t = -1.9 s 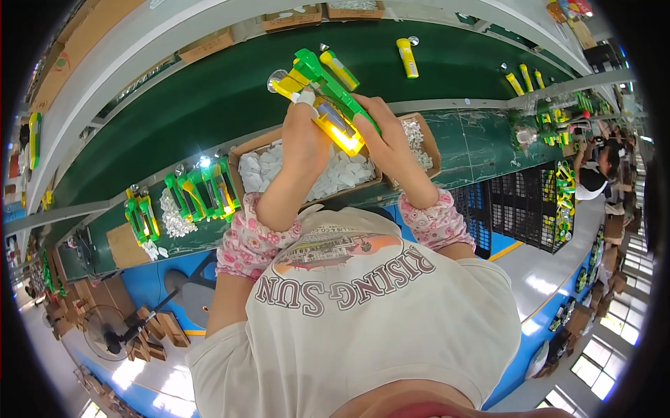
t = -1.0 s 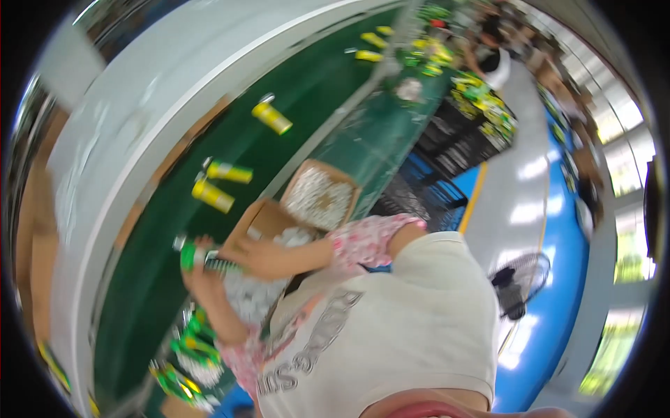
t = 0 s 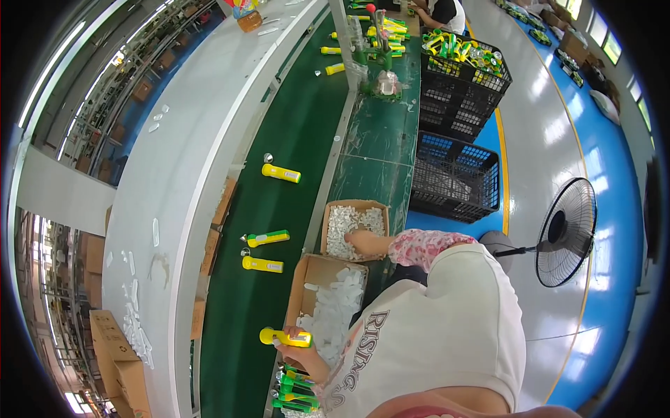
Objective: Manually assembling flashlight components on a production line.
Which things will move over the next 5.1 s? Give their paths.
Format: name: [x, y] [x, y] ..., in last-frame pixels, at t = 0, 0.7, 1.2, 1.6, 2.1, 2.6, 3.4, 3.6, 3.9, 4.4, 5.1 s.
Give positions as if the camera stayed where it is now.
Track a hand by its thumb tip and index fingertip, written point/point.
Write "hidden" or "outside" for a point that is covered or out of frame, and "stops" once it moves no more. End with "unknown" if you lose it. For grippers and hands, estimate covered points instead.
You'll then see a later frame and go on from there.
yellow and green flashlight: [287, 338] [299, 316] [298, 324] [303, 321] [292, 350] [253, 291] [257, 273] stops
yellow and green flashlight: [307, 379] [307, 379] [307, 379] [307, 379] [307, 379] [303, 383] [305, 368] [289, 374] [282, 370] [287, 347] [283, 355]
white oval plastic piece: hidden hidden hidden hidden hidden hidden hidden hidden hidden [287, 326] [276, 357]
left hand: [272, 339]/[281, 329] [288, 323]/[291, 306] [294, 327]/[282, 317] [298, 327]/[282, 323] [284, 359]/[282, 352] [317, 379]/[307, 391] [302, 373]/[300, 361] [287, 381]/[285, 369] [273, 381]/[273, 364] [275, 355]/[277, 339] [280, 361]/[270, 343]
right hand: [358, 251]/[355, 246] [302, 295]/[299, 291] [292, 320]/[286, 317] [291, 318]/[280, 303] [310, 350]/[288, 338] [270, 298]/[257, 291] [313, 312]/[309, 311] [319, 285]/[316, 281] [315, 286]/[313, 282] [289, 325]/[282, 321] [283, 355]/[271, 355]

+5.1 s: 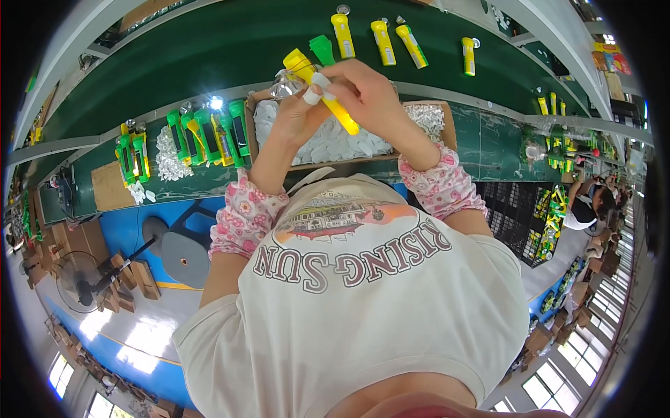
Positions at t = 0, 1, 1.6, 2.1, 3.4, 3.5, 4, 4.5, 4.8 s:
yellow and green flashlight: [322, 91] [362, 122] [356, 78] [370, 74] [353, 77] [377, 71] [366, 73] [353, 74] [365, 73]
left hand: [313, 89]/[322, 69] [343, 95]/[356, 79] [338, 59]/[352, 54] [350, 61]/[359, 53] [328, 63]/[353, 57] [348, 59]/[366, 55] [347, 60]/[356, 52] [337, 52]/[354, 60] [362, 53]/[364, 53]
right hand: [331, 91]/[324, 74] [322, 78]/[331, 39] [379, 106]/[379, 77] [395, 94]/[395, 73] [365, 107]/[385, 77] [384, 98]/[399, 76] [395, 94]/[389, 73] [363, 105]/[372, 71] [369, 103]/[380, 73]

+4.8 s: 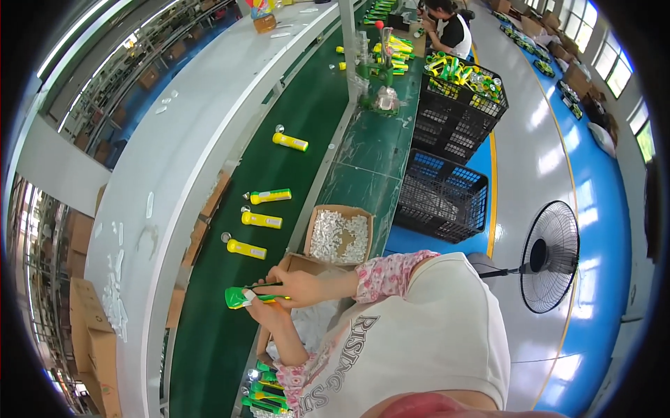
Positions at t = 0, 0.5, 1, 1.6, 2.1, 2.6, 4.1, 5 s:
yellow and green flashlight: [258, 298] [272, 314] [247, 343] [256, 343] [267, 340] [269, 343] [236, 281] [227, 288]
yellow and green flashlight: [250, 403] [250, 403] [250, 403] [250, 403] [250, 403] [250, 403] [262, 400] [254, 374]
left hand: [244, 291]/[247, 282] [249, 314]/[247, 302] [239, 345]/[244, 336] [250, 346]/[258, 334] [266, 338]/[268, 326] [271, 334]/[269, 329] [272, 388]/[272, 399] [255, 375]/[257, 359]
right hand: [281, 304]/[259, 290] [292, 325]/[291, 329] [332, 248]/[327, 242] [334, 254]/[329, 253] [331, 245]/[333, 241] [271, 323]/[265, 327] [247, 285]/[235, 275] [259, 307]/[258, 307]

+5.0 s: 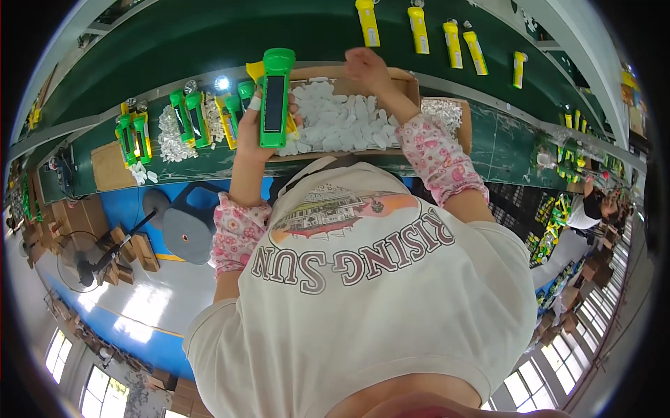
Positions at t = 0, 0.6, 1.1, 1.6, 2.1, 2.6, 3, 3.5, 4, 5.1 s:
yellow and green flashlight: [274, 98] [286, 78] [334, 56] [377, 53] [360, 65] [375, 61] [391, 60] [404, 71] [376, 84] [330, 71]
white oval plastic piece: hidden [352, 92] [365, 91] [395, 45] [356, 61] hidden hidden hidden hidden hidden
left hand: [255, 95]/[283, 87] [276, 76]/[290, 59] [283, 49]/[315, 31] [347, 74]/[353, 34] [359, 80]/[343, 31] [341, 48]/[351, 22] [339, 39]/[350, 30] [358, 44]/[369, 41] [352, 61]/[353, 48] [315, 50]/[327, 61]
right hand: [346, 60]/[341, 57] [358, 93]/[357, 89] [374, 90]/[370, 83] [409, 62]/[409, 53] [363, 70]/[365, 54] [384, 82]/[393, 41] [402, 71]/[394, 48] [387, 90]/[394, 56] [361, 113]/[373, 83] [401, 124]/[408, 113]

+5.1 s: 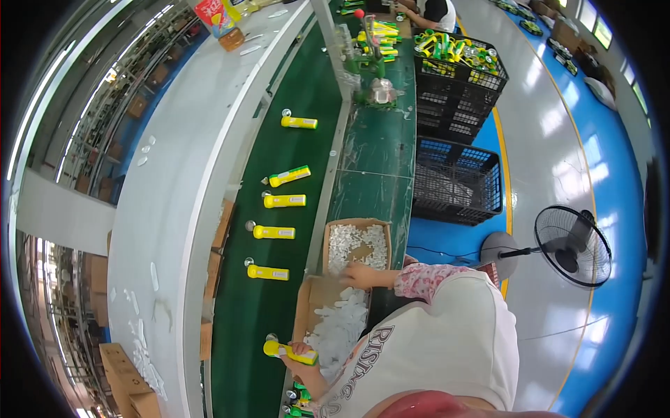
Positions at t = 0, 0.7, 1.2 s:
yellow and green flashlight: [291, 353] [298, 340] [319, 299]
left hand: [277, 353]/[287, 346] [287, 345]/[289, 331] [310, 301]/[312, 286]
right hand: [351, 284]/[342, 276] [354, 268]/[353, 262] [329, 272]/[325, 272]

